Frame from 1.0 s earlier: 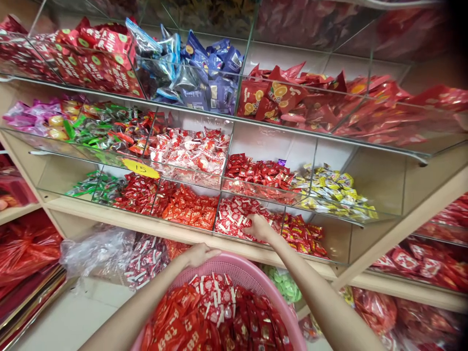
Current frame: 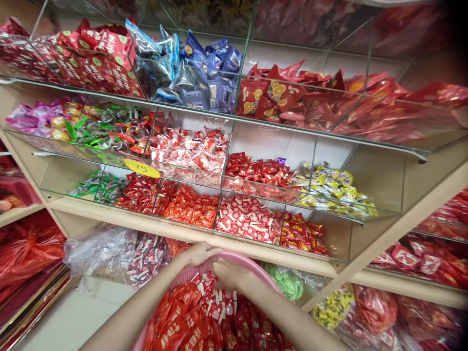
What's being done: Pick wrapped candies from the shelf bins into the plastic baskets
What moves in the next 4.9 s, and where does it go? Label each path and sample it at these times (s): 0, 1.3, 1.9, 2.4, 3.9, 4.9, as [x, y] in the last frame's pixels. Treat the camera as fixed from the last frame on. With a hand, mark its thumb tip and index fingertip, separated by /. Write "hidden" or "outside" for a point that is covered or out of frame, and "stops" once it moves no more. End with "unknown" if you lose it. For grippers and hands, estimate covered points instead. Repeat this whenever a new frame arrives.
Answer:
pink plastic basket of wrapped candies: [218, 308] [222, 299] stops

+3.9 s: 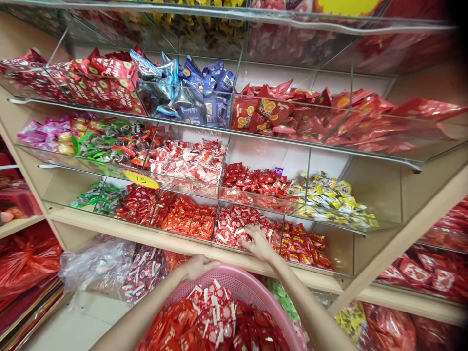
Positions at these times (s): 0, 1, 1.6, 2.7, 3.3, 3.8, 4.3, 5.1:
pink plastic basket of wrapped candies: [221, 315] [219, 316] [220, 316] [217, 327] [216, 329] [215, 329] [216, 327] [220, 319]
left hand: [220, 266]/[207, 275] [220, 266]/[213, 278] [219, 265]/[212, 278] [220, 265]/[210, 276] [220, 265]/[209, 277] [220, 264]/[210, 276] [219, 264]/[218, 274] [218, 264]/[209, 277]
right hand: [240, 239]/[244, 240] [235, 236]/[239, 236] [233, 243]/[241, 242] [224, 307]/[220, 290] [219, 312]/[223, 294] [231, 294]/[231, 286] [224, 285]/[225, 278] [237, 244]/[234, 238]

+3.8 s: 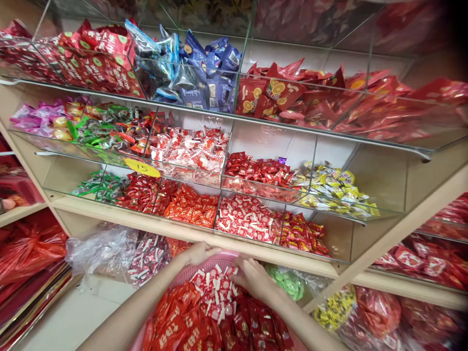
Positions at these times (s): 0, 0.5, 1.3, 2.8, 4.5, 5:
pink plastic basket of wrapped candies: [218, 308] [218, 306] [222, 299] [221, 302] stops
left hand: [222, 250]/[212, 261] [221, 250]/[220, 260] [220, 250]/[211, 263] [221, 250]/[216, 262] [218, 241]/[216, 252] [218, 242]/[215, 254]
right hand: [233, 277]/[233, 270] [226, 269]/[226, 263] [238, 231]/[235, 226] [243, 231]/[241, 224] [221, 287]/[217, 274] [233, 226]/[232, 228]

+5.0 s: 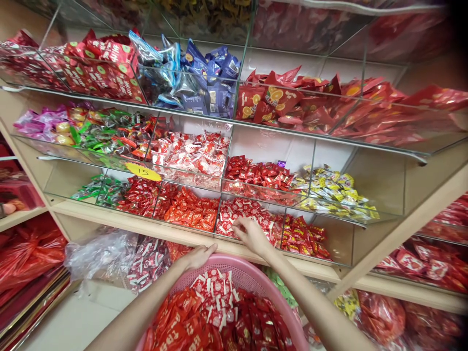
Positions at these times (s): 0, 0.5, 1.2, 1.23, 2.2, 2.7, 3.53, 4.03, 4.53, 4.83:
right hand: [234, 229]/[232, 232] [233, 235]/[234, 237] [234, 230]/[234, 226] [235, 229]/[235, 224] [241, 238]/[237, 230] [243, 237]/[239, 228] [238, 224]/[234, 211] [231, 227]/[233, 221] [233, 229]/[233, 222] [238, 228]/[240, 222]

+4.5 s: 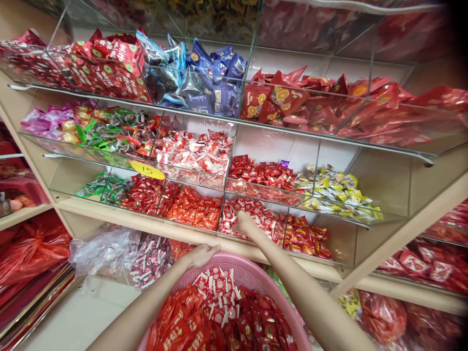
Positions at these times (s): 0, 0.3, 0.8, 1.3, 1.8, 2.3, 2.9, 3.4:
right hand: [236, 228]/[235, 221] [241, 227]/[243, 221] [232, 320]/[222, 310] [231, 320]/[221, 300] [223, 311]/[214, 297] [213, 309]/[210, 293] [250, 221]/[250, 223] [248, 221]/[247, 223]

